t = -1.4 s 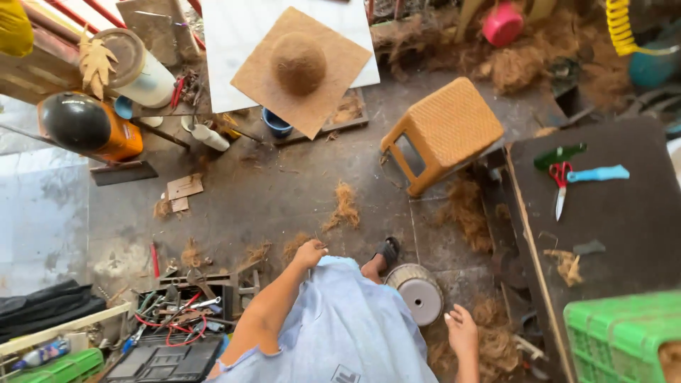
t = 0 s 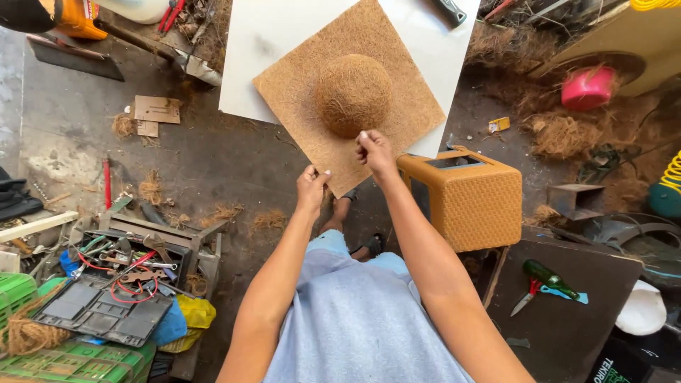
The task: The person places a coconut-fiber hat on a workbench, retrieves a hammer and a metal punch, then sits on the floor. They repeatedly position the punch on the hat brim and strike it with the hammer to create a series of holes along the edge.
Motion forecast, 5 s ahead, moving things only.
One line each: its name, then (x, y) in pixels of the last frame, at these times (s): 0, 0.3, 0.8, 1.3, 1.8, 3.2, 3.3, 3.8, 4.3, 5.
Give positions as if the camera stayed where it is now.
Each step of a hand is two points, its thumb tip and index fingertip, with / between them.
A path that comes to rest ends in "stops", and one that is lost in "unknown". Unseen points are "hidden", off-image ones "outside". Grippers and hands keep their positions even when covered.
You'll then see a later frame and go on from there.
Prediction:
coconut-fiber hat with square brim: (351, 98) (350, 96) (398, 147) (472, 180) (329, 258) (555, 275) (565, 304) outside outside (664, 371)
left hand: (329, 173)/(327, 167) (322, 167)/(318, 157) (360, 218)/(361, 188) (314, 240)/(324, 199) (272, 260)/(263, 229) (514, 264)/(524, 244) (524, 279)/(538, 264) (538, 363)/(534, 346) outside (638, 364)/(633, 352)
right hand: (362, 133)/(357, 139) (492, 98)/(490, 104) (521, 159)/(481, 151) (514, 210)/(511, 194) (508, 220)/(504, 204) (515, 282)/(499, 275) (520, 310)/(515, 293) outside outside (554, 296)/(559, 293)

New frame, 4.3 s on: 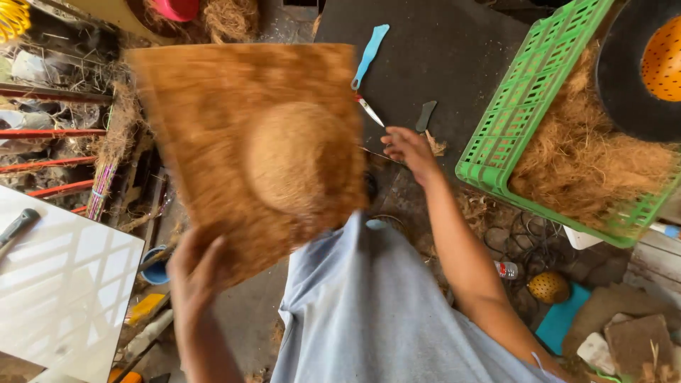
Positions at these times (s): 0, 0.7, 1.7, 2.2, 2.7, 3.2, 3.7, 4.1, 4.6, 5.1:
coconut-fiber hat with square brim: (282, 154) (237, 152) (250, 34) (296, 63) (333, 86) (363, 104) (329, 124) (325, 111) (388, 78) (446, 95)
green glass bottle: (325, 94) (328, 93) (569, 153) stops
red-handled scissors: (367, 109) (367, 109) (367, 109) (351, 97) (438, 132) (563, 127) stops
small gray scraper blade: (426, 115) (426, 115) (426, 115) (426, 115) (426, 115) (426, 115) (426, 110) (428, 98) (647, 136) outside
black-brimmed hat mold with orange perforated bowl: (654, 62) (654, 62) (654, 62) (654, 62) (654, 62) (654, 62) (654, 62) (654, 62) (654, 62) outside
left hand: (225, 241)/(230, 225) (219, 182)/(221, 172) (222, 115)/(211, 108) unknown
right hand: (393, 136)/(388, 130) (327, 103)/(321, 100) (498, 151)/(503, 141) (369, 119)/(370, 106) (461, 146)/(459, 139) (537, 142)/(549, 132) (417, 123)/(428, 122) (432, 111)/(436, 108) (626, 139)/(629, 140) outside

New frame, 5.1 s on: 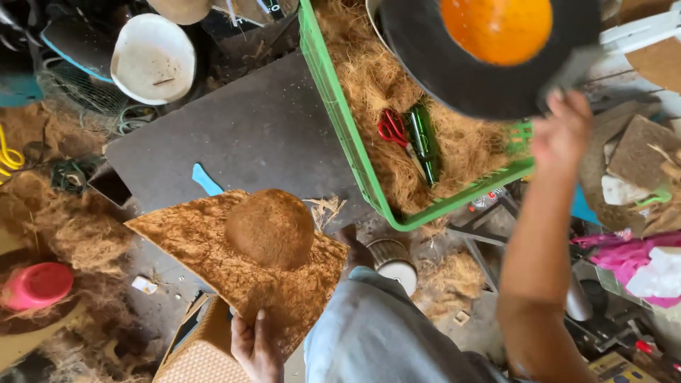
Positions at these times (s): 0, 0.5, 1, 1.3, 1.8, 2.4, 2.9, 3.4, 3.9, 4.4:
coconut-fiber hat with square brim: (266, 243) (269, 245) (237, 275) (201, 318) (170, 320) (220, 176) (223, 198) (215, 202) (208, 201) (208, 201)
small gray scraper blade: (569, 74) (565, 112) hidden hidden hidden hidden hidden hidden hidden hidden
blue plastic scraper: (206, 181) (206, 181) (206, 181) (212, 191) (230, 208) (423, 9) hidden hidden hidden (393, 30)
black-brimmed hat mold with orange perforated bowl: (496, 23) (487, 127) stops
small scrap of coconut husk: (328, 207) (328, 207) (328, 207) (328, 207) (328, 207) (328, 207) (328, 207) (318, 210) (337, 200) (394, 130)
left hand: (260, 312)/(253, 301) (267, 301)/(259, 289) (249, 337)/(246, 328) (232, 371)/(229, 365) (192, 364)/(189, 359) (202, 251)/(202, 248) (202, 253)/(203, 254) (169, 246)/(167, 235) (212, 254)/(190, 247) (332, 286)/(324, 272)
right hand: (550, 99)/(564, 99) (549, 131)/(552, 129) (309, 101)/(310, 94) (222, 218)/(230, 202) (261, 212)/(252, 207) (418, 41)/(434, 43) (328, 237)/(322, 227) (318, 226)/(302, 219) (330, 203)/(331, 197) (387, 151)/(388, 128)

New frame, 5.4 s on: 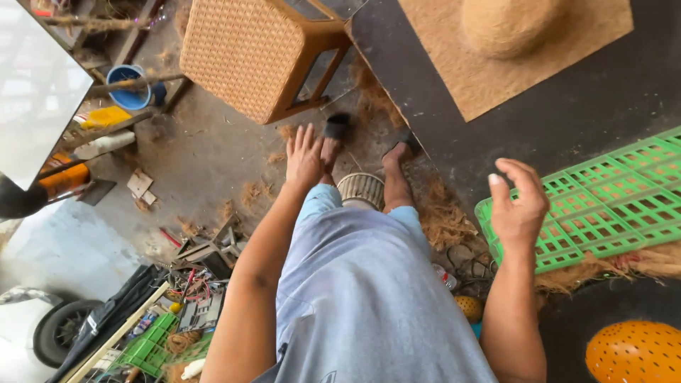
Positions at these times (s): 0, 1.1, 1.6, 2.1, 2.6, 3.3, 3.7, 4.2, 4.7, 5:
left hand: (322, 162)/(323, 136) (245, 105)/(255, 75) (269, 110)/(264, 70) (351, 225)/(364, 201) (511, 296)/(555, 283) (659, 284)/outside (671, 287)/outside (670, 288)/outside outside outside
right hand: (498, 178)/(500, 167) (355, 212)/(362, 197) (361, 231)/(374, 221) (429, 282)/(439, 268) (543, 378)/(557, 370) outside outside outside outside/(679, 230) outside

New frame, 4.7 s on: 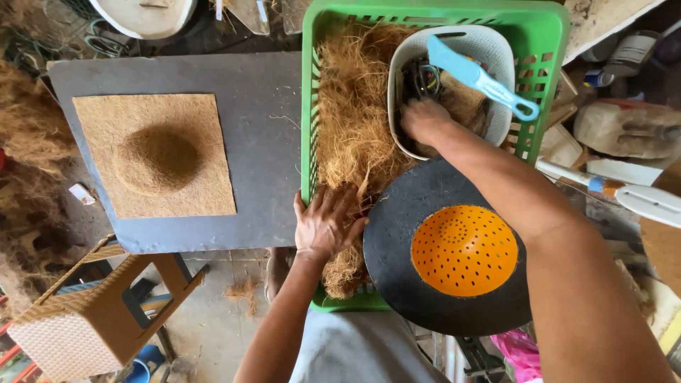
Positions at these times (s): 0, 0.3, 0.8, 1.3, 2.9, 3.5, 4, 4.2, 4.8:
coconut-fiber hat with square brim: (155, 159) (155, 159) (155, 159) (155, 159) (155, 159) (155, 159) (155, 159) (155, 159) (169, 192)
metal hole punch: hidden hidden (452, 108) (371, 288) (218, 217) (220, 218) (221, 219) (225, 214) (212, 227)
round dark anvil block: hidden hidden hidden hidden hidden (300, 212) (292, 207) (286, 225) (264, 274)
left hand: (370, 218)/(355, 184) (369, 219)/(356, 185) (367, 227)/(353, 190) (335, 276)/(329, 230) (232, 217)/(209, 207) (222, 215)/(218, 219) (224, 219)/(215, 212) (226, 214)/(221, 210) (201, 226)/(204, 225)
right hand: (407, 123)/(411, 123) (417, 126)/(421, 127) (449, 109)/(447, 91) (353, 283)/(364, 277) (281, 229)/(290, 223) (298, 219)/(300, 219) (303, 205)/(308, 196) (301, 220)/(304, 214) (290, 274)/(291, 266)

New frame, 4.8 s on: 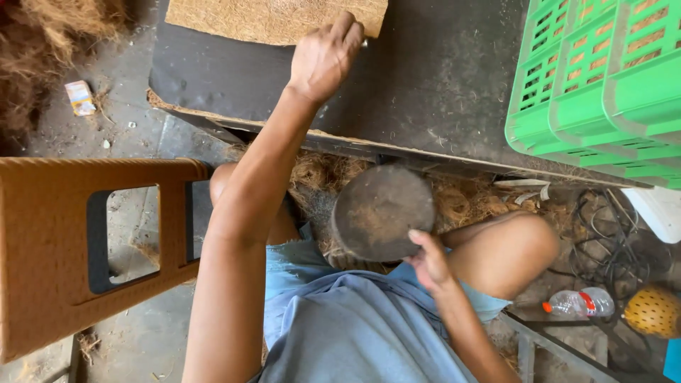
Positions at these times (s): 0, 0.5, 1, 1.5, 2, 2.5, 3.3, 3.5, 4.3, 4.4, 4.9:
coconut-fiber hat with square brim: (277, 15) outside (353, 0) (362, 17) (379, 19) (388, 15) (388, 20) (398, 114) stops
metal hole punch: (364, 43) (337, 23) (414, 125) (394, 157) (311, 89) (320, 84) (326, 90) (336, 106) (369, 208) (379, 213) (359, 191)
round dark anvil block: (383, 213) (414, 95) (383, 129) stops
left hand: (348, 33)/(354, 32) (321, 17)/(329, 18) (409, 107)/(411, 109) (396, 143)/(399, 138) (339, 78)/(315, 68) (347, 80)/(319, 65) (358, 93)/(320, 61) (344, 80)/(312, 64) (369, 195)/(370, 185) (375, 200)/(375, 191) (383, 196)/(380, 184)
right hand: (414, 235)/(410, 227) (449, 117)/(445, 111) (427, 127)/(461, 92) (474, 40)/(461, 54) (476, 54)/(484, 59) (491, 45)/(481, 51) (420, 110)/(424, 89) (419, 115)/(418, 95) (409, 194)/(402, 184) (382, 209)/(377, 220) (386, 165)/(386, 159)

